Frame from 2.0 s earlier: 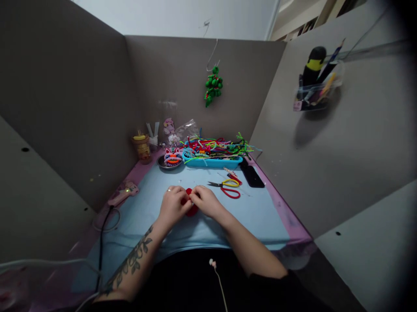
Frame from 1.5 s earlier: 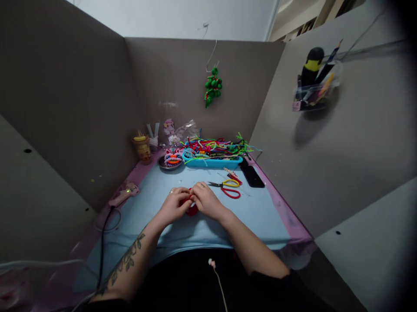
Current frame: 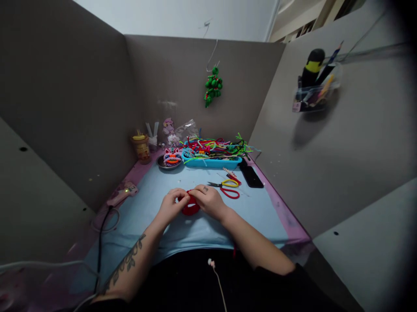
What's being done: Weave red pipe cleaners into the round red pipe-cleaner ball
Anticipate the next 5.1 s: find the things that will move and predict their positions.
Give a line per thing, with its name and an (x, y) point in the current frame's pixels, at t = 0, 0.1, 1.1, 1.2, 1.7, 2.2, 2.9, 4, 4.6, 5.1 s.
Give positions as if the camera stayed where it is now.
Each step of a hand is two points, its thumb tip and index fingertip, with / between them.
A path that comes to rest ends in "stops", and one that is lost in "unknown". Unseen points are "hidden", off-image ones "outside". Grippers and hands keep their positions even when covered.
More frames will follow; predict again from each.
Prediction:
long red pipe cleaner: hidden (234, 244) (240, 249) (245, 258) (243, 255) hidden hidden (226, 218) (267, 227) (219, 212)
right hand: (194, 196)/(188, 195) (193, 196)/(190, 196) (193, 200)/(192, 201) (193, 198)/(193, 201) (195, 197)/(192, 196) (195, 196)/(192, 197) (196, 200)/(194, 202) (196, 197)/(199, 200) (196, 197)/(192, 198) (197, 202)/(198, 202)

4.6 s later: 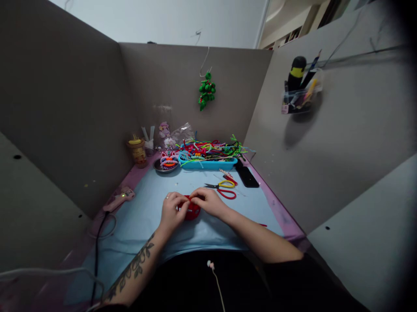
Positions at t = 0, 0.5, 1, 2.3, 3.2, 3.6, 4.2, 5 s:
round red pipe-cleaner ball: (192, 209) (191, 209) (191, 208) (191, 205) (193, 200) (191, 202) (178, 190) (179, 189)
long red pipe cleaner: (262, 225) (216, 213) hidden hidden (252, 215) (252, 218) (190, 162) (204, 154)
left hand: (188, 201)/(189, 204) (188, 203)/(190, 205) (187, 201)/(188, 203) (188, 197)/(187, 190) (192, 202)/(192, 200) (194, 201)/(193, 201) (173, 188)/(175, 186) (175, 191)/(178, 189)
right hand: (193, 200)/(189, 201) (194, 204)/(195, 205) (195, 201)/(195, 204) (198, 199)/(197, 201) (197, 196)/(196, 197) (194, 198)/(193, 197) (210, 190)/(209, 187) (190, 195)/(188, 195)

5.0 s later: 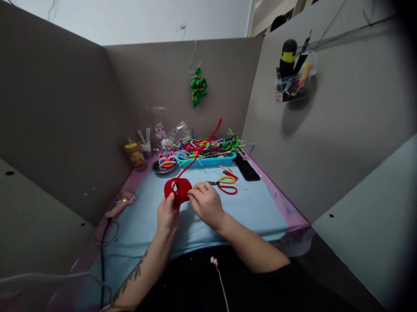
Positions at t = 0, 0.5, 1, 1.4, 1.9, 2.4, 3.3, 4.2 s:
long red pipe cleaner: (199, 152) (205, 156) (203, 156) (207, 161) (194, 151) (214, 164) (169, 152) (187, 163)
right hand: (189, 194)/(187, 195) (191, 193)/(190, 196) (190, 194)/(188, 197) (191, 195)/(189, 199) (191, 194)/(186, 195) (190, 195)/(188, 196) (194, 196)/(188, 189) (207, 184)/(209, 184)

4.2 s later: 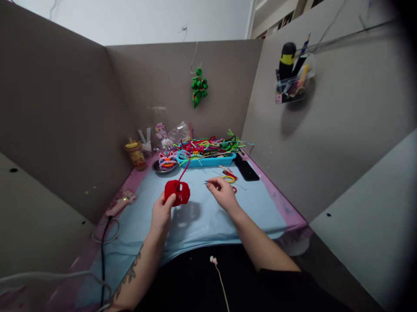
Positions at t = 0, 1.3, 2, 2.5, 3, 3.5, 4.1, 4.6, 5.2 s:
long red pipe cleaner: (188, 163) (196, 178) (192, 174) (189, 173) (189, 174) (183, 175) (185, 175) (183, 176) (157, 188)
left hand: (175, 194)/(177, 193) (174, 196)/(174, 195) (184, 201)/(185, 199) (184, 198)/(185, 197) (183, 197)/(184, 197) (182, 197)/(183, 199) (183, 197)/(185, 197) (180, 194)/(182, 194) (180, 194)/(181, 193)
right hand: (208, 184)/(209, 184) (209, 193)/(206, 195) (190, 194)/(189, 197) (188, 192)/(188, 184) (187, 194)/(187, 187) (183, 203)/(180, 201) (185, 204)/(183, 205) (185, 216)/(179, 221) (185, 196)/(181, 197)

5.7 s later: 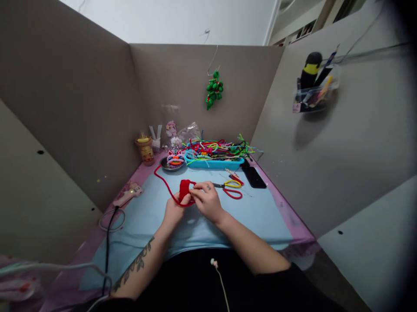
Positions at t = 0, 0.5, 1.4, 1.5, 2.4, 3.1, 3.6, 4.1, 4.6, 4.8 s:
long red pipe cleaner: (167, 185) (195, 170) (188, 171) (198, 169) (177, 182) (179, 178) (178, 188) (178, 185) (176, 179) (179, 180)
left hand: (191, 195)/(192, 193) (191, 196)/(191, 197) (193, 197)/(192, 201) (193, 197)/(192, 199) (195, 198)/(195, 194) (192, 195)/(193, 191) (194, 197)/(195, 197) (197, 200)/(196, 202) (194, 195)/(193, 195) (194, 196)/(193, 194)
right hand: (193, 193)/(187, 193) (196, 193)/(191, 196) (192, 191)/(191, 194) (194, 188)/(194, 191) (195, 192)/(195, 196) (195, 194)/(193, 192) (198, 196)/(195, 198) stops

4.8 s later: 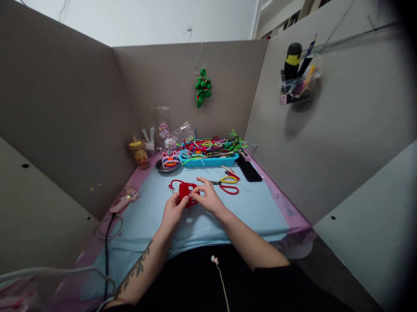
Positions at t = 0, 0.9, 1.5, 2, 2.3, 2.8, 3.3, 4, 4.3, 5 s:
long red pipe cleaner: (174, 181) (164, 195) (165, 195) (166, 196) (167, 191) (180, 182) (196, 176) (195, 177) (186, 179) (183, 182)
left hand: (190, 196)/(189, 194) (190, 196)/(187, 193) (188, 198)/(186, 197) (188, 198)/(185, 197) (190, 196)/(185, 192) (196, 200)/(194, 193) (197, 202)/(193, 192) (197, 204)/(193, 194) (192, 198)/(187, 191) (189, 198)/(188, 193)
right hand: (192, 195)/(192, 195) (193, 193)/(193, 195) (192, 193)/(195, 199) (192, 193)/(192, 198) (195, 192)/(194, 192) (195, 195)/(197, 195) (197, 189)/(200, 191) (196, 187)/(197, 190) (195, 196)/(192, 197) (194, 199)/(191, 201)

